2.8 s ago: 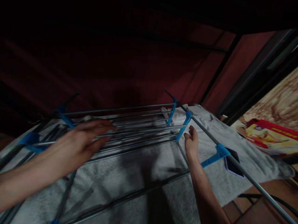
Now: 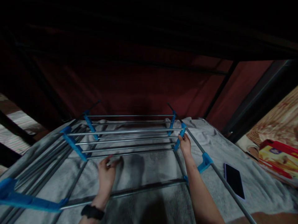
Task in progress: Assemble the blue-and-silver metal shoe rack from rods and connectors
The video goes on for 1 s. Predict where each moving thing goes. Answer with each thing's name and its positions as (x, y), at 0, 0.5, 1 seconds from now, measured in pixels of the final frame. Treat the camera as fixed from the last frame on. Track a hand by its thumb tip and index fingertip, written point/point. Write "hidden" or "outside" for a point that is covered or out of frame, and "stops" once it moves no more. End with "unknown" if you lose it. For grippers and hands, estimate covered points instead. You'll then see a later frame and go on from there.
blue-and-silver shoe rack frame: (130, 149) (132, 152) (137, 148)
left hand: (115, 161)/(114, 156) (88, 156)/(81, 151) (91, 148)/(89, 144)

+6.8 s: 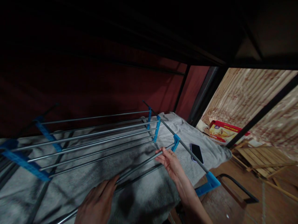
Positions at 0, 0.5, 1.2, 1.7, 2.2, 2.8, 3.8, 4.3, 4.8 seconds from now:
blue-and-silver shoe rack frame: (112, 152) (112, 152) (112, 152) (112, 152) (112, 152) (115, 153) (73, 187) (89, 172) (78, 173)
silver metal rod: (121, 178) (110, 172) (109, 168) (111, 171) (110, 171) (107, 169) (101, 175) (84, 185) (87, 184)
left hand: (112, 190)/(119, 177) (117, 174)/(127, 164) (118, 168)/(130, 158) (117, 173)/(133, 160) (121, 170)/(135, 157) (124, 164)/(137, 153) (113, 203)/(121, 185) outside outside
right hand: (164, 149)/(162, 152) (165, 145)/(163, 147) (167, 143)/(165, 144) (168, 145)/(166, 146) (178, 151)/(178, 148) (177, 151)/(179, 142) (111, 188)/(102, 174) outside outside

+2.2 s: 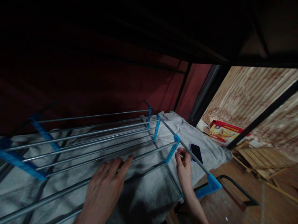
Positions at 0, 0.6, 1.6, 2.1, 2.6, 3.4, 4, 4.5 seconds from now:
blue-and-silver shoe rack frame: (111, 151) (111, 154) (60, 194) (79, 177) (64, 179) (65, 181) (74, 175) (85, 169)
silver metal rod: (105, 174) (102, 172) (101, 174) (92, 178) (93, 178) (96, 178) (96, 179) (102, 169)
left hand: (116, 172)/(132, 159) (119, 166)/(133, 155) (106, 209)/(115, 190) outside outside outside outside outside
right hand: (177, 153)/(177, 149) (176, 153)/(178, 142) (102, 195)/(92, 180) outside outside outside outside outside

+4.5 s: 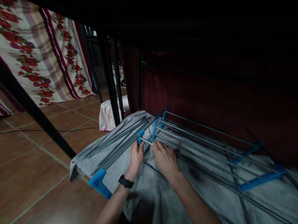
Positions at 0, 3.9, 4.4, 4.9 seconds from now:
silver metal rod: (193, 166) (212, 168) stops
silver metal rod: hidden hidden (174, 223) (172, 205)
right hand: (154, 148)/(152, 145) (191, 209)/(187, 203) (221, 221)/(216, 213) (237, 223)/(232, 223)

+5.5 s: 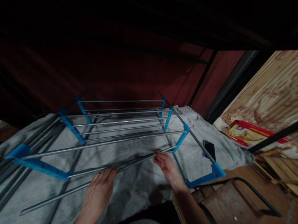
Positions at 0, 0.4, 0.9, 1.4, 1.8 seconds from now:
silver metal rod: (109, 174) (110, 169) (126, 161) stops
left hand: (107, 179)/(118, 169) (107, 174)/(119, 164) (118, 169)/(126, 159) (117, 170)/(121, 168) (126, 169)/(128, 159)
right hand: (159, 154)/(159, 154) (159, 153)/(160, 153) (153, 162)/(151, 162) (92, 171)/(80, 171) (62, 184)/(62, 179)

